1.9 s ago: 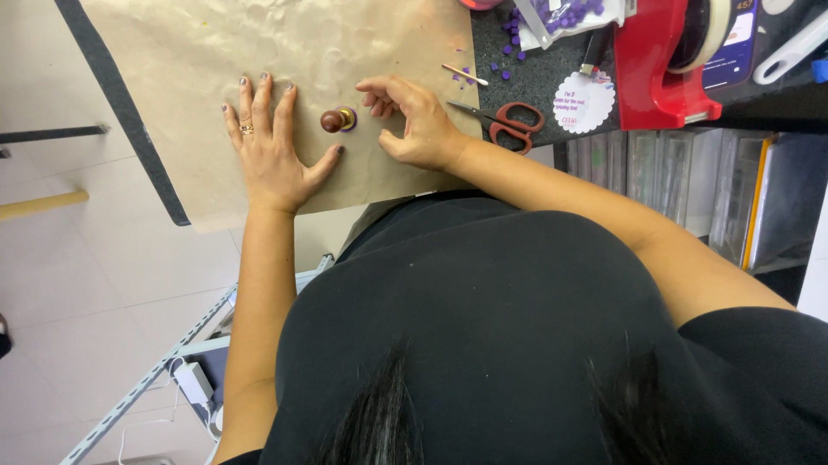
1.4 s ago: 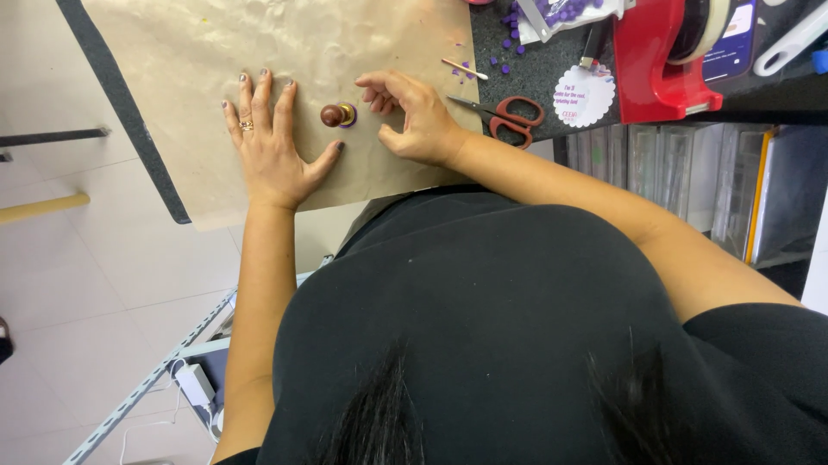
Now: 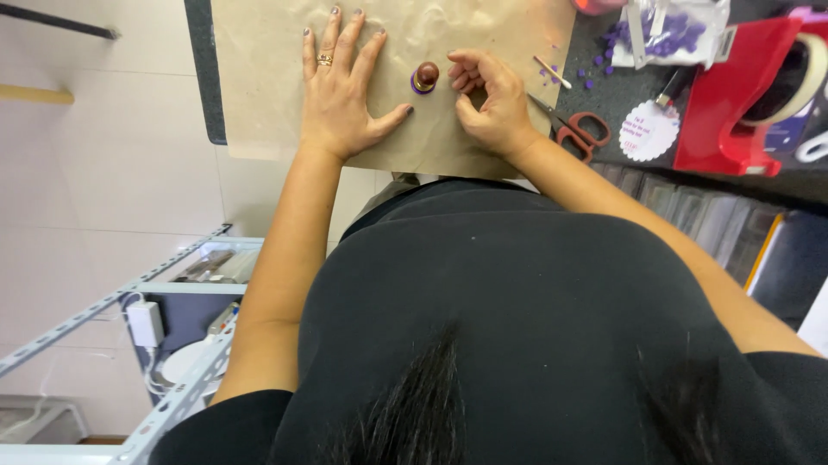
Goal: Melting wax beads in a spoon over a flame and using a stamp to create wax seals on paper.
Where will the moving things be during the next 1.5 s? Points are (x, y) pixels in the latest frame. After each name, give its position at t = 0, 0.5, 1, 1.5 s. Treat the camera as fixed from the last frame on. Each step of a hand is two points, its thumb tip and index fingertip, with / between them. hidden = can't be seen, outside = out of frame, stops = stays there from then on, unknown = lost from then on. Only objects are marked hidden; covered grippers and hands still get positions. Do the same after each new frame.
left hand: (412, 106)/(385, 35) (409, 106)/(383, 34) (407, 108)/(376, 34) (417, 118)/(360, 24)
right hand: (468, 95)/(451, 57) (466, 95)/(450, 60) (513, 75)/(502, 73) (570, 82)/(574, 90)

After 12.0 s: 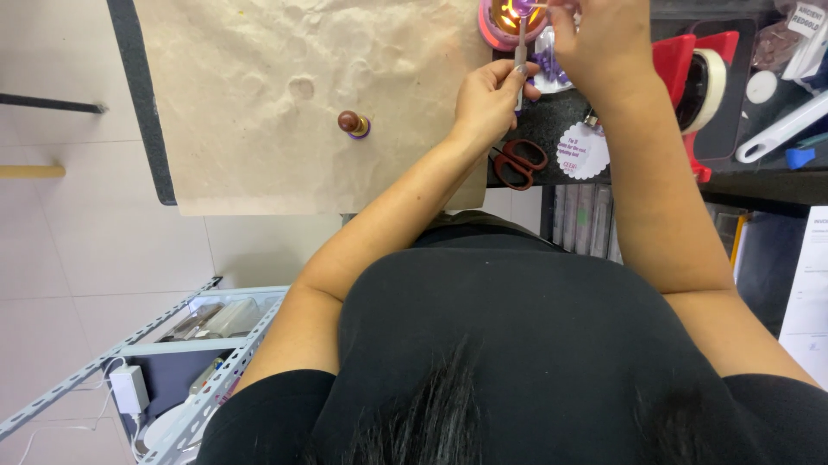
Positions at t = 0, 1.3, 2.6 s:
right hand: (553, 11)/(554, 4) (549, 1)/(551, 1) outside/(579, 4)

